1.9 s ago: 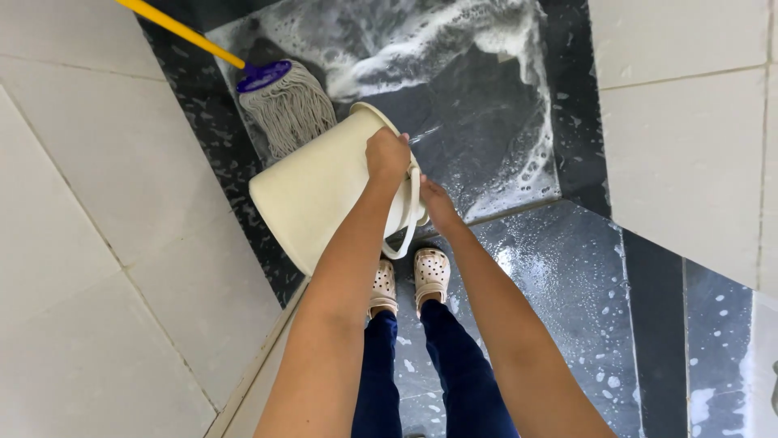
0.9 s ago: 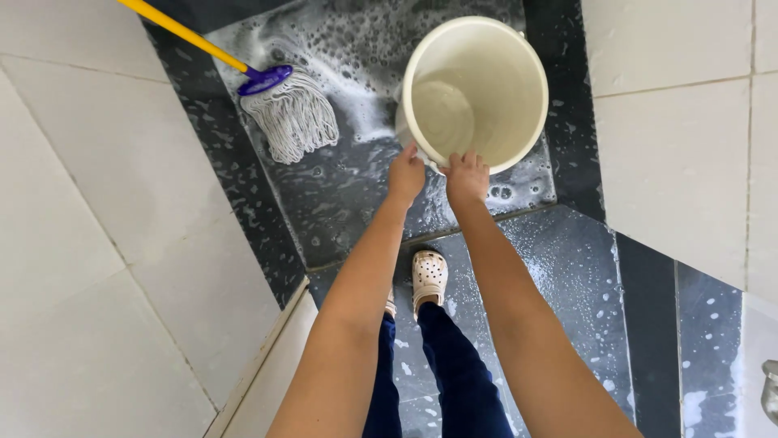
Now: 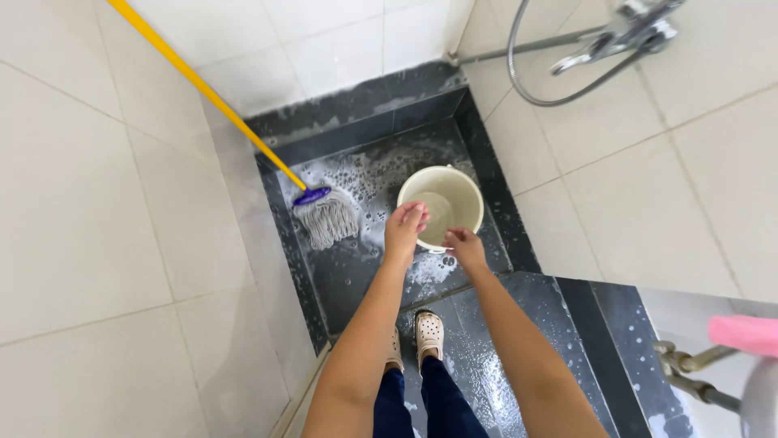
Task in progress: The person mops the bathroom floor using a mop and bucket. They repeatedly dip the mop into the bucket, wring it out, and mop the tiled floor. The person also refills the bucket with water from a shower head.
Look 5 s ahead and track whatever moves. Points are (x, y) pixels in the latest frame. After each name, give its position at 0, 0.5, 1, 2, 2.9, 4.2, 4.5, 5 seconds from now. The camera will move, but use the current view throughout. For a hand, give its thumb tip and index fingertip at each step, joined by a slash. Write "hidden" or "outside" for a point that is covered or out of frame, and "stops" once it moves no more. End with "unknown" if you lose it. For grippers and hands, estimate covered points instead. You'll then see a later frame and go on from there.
cream plastic bucket: (440, 208) (440, 208) (440, 208) (440, 208) (440, 208) (440, 208) (445, 204) (457, 207)
left hand: (420, 207)/(423, 206) (507, 144)/(515, 137) (560, 71)/(557, 44) (518, 95)/(518, 88) (553, 60)/(558, 46) (425, 197)/(420, 192) (414, 186)/(408, 175) (420, 220)/(415, 219)
right hand: (448, 233)/(448, 229) (536, 159)/(532, 158) (595, 78)/(604, 61) (526, 108)/(519, 108) (601, 81)/(599, 68) (446, 197)/(441, 196) (433, 185)/(430, 183) (420, 179)/(419, 185)

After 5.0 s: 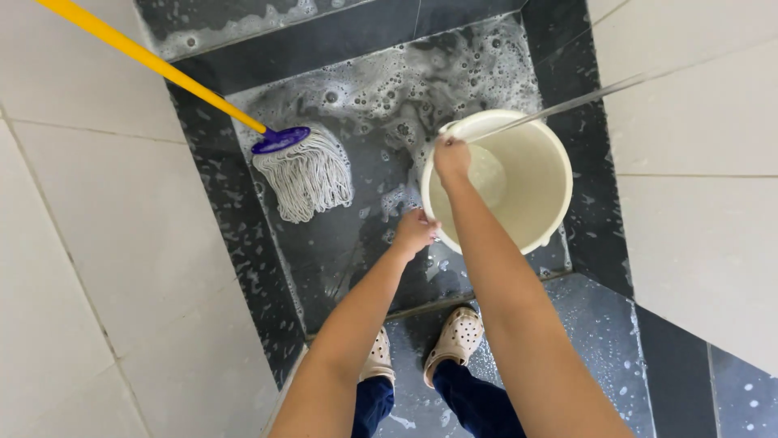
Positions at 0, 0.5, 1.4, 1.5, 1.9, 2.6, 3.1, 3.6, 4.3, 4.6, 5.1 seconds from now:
cream plastic bucket: (496, 181) (501, 183) (488, 170) (482, 174) (473, 168) (442, 167) (404, 121) (453, 194) (557, 236) (585, 235) (468, 179)
left hand: (436, 214)/(428, 208) (447, 227)/(436, 217) (454, 214)/(453, 219) (476, 182)/(474, 177) (500, 135)/(503, 127) (435, 167)/(429, 165) (434, 190)/(437, 179) (461, 209)/(460, 202) (496, 211)/(496, 210) (504, 213)/(507, 209) (489, 219)/(496, 209)
right hand: (444, 136)/(440, 145) (461, 126)/(473, 117) (441, 187)/(432, 181) (454, 202)/(444, 197) (473, 247)/(465, 236) (453, 182)/(444, 158) (472, 176)/(468, 169) (491, 191)/(493, 185) (516, 204)/(520, 184) (524, 206)/(529, 185) (527, 210)/(524, 201)

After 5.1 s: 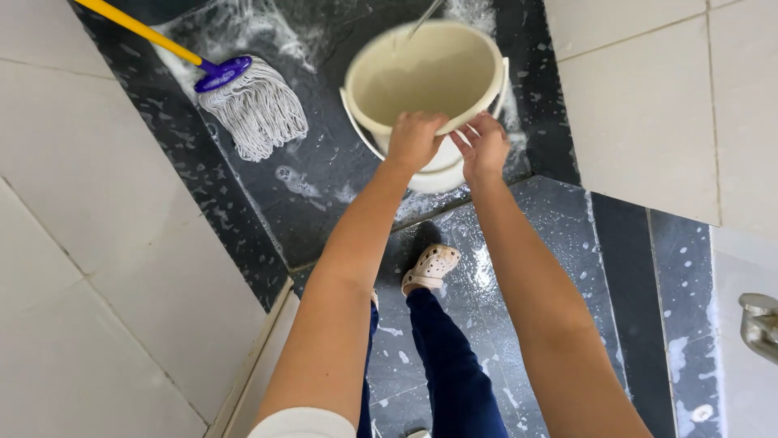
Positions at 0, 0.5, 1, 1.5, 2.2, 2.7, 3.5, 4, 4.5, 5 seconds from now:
cream plastic bucket: (425, 100) (384, 57) (373, 48) stops
left hand: (442, 133)/(448, 121) (388, 137)/(390, 136) (388, 93)/(390, 80) outside unknown
right hand: (479, 117)/(477, 109) (419, 126)/(418, 120) (415, 98)/(416, 87) outside unknown

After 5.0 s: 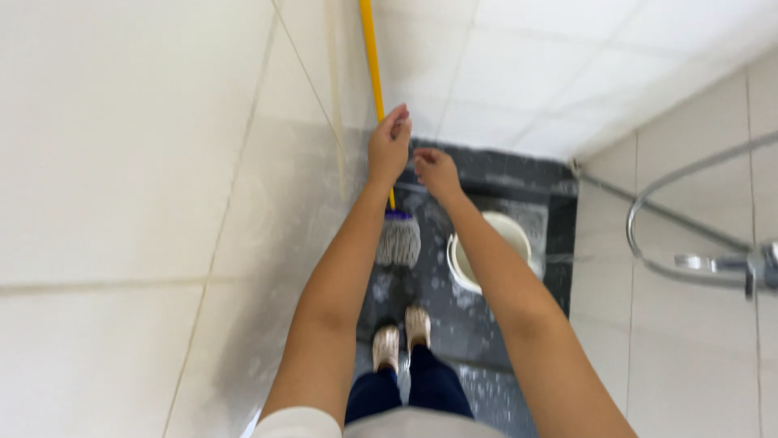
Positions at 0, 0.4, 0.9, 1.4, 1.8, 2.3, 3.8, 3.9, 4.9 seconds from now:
string mop with yellow handle: (394, 213) (394, 213) (394, 190) (398, 233) (389, 282) (421, 379) outside outside outside
left hand: (407, 121)/(404, 108) (385, 50)/(365, 33) (392, 23)/(365, 6) (411, 131)/(402, 130) (442, 263)/(431, 252) (444, 410)/(431, 395) outside outside outside
right hand: (415, 159)/(413, 155) (385, 87)/(390, 73) (384, 69)/(384, 43) (396, 155)/(399, 140) (427, 260)/(426, 250) (430, 372)/(425, 356) outside outside outside

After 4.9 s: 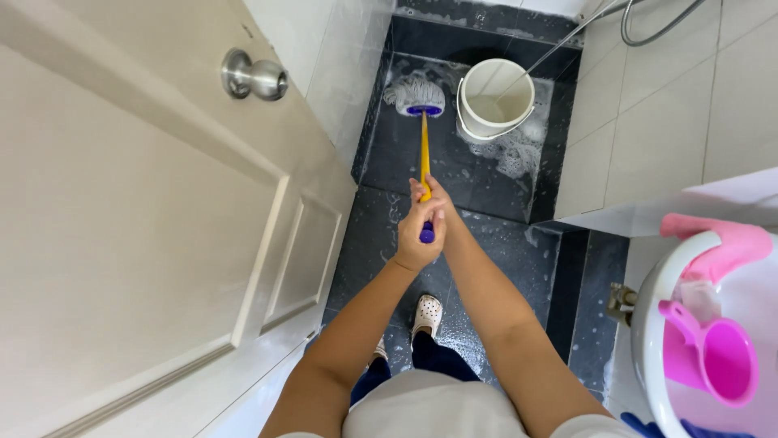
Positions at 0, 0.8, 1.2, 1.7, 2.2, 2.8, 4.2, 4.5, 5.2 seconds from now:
string mop with yellow handle: (423, 111) (411, 117) (366, 191) (363, 149) (402, 40) (441, 45) (425, 185) (448, 206) (574, 153)
left hand: (441, 210)/(439, 198) (427, 208)/(434, 188) (397, 258)/(406, 245) (366, 274)/(368, 272) (402, 139)/(404, 136) (461, 151)/(466, 141) (437, 227)/(438, 204) (572, 232)/(582, 228) (591, 96)/(583, 97)
right hand: (425, 173)/(415, 181) (418, 169)/(401, 177) (395, 212)/(382, 207) (374, 200)/(368, 208) (409, 131)/(393, 134) (436, 126)/(440, 135) (394, 198)/(398, 199) (477, 193)/(469, 187) (522, 132)/(523, 122)

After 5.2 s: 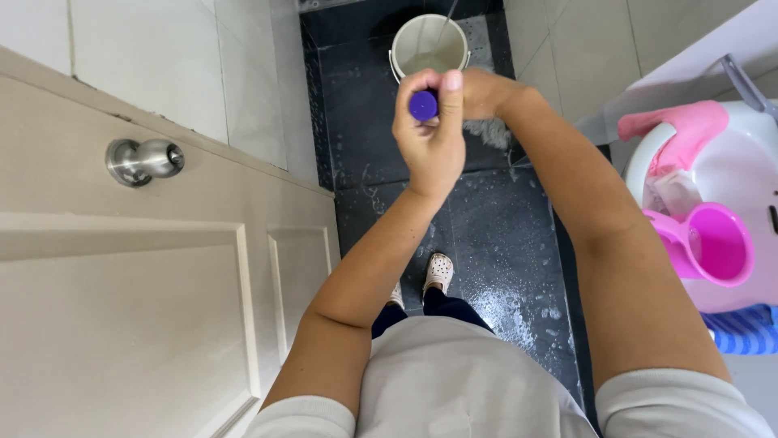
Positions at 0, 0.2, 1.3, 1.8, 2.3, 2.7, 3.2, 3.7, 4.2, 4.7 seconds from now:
string mop with yellow handle: (481, 124) (457, 128) (486, 150) (517, 98) (507, 140) (464, 242) (406, 241) (430, 139) (453, 62) (431, 97)
left hand: (453, 83)/(449, 84) (490, 124)/(476, 95) (535, 261)/(543, 264) (565, 220)/(573, 217) (537, 237)/(544, 236) (438, 265)/(444, 270) (327, 196)/(321, 185) (357, 123)/(346, 118) (411, 133)/(405, 128) (338, 142)/(335, 138)
right hand: (436, 112)/(434, 101) (457, 122)/(457, 114) (474, 197)/(471, 196) (507, 185)/(510, 161) (495, 210)/(500, 179) (425, 233)/(444, 201) (417, 210)/(418, 203) (417, 147)/(415, 147) (446, 119)/(440, 122) (405, 150)/(411, 122)

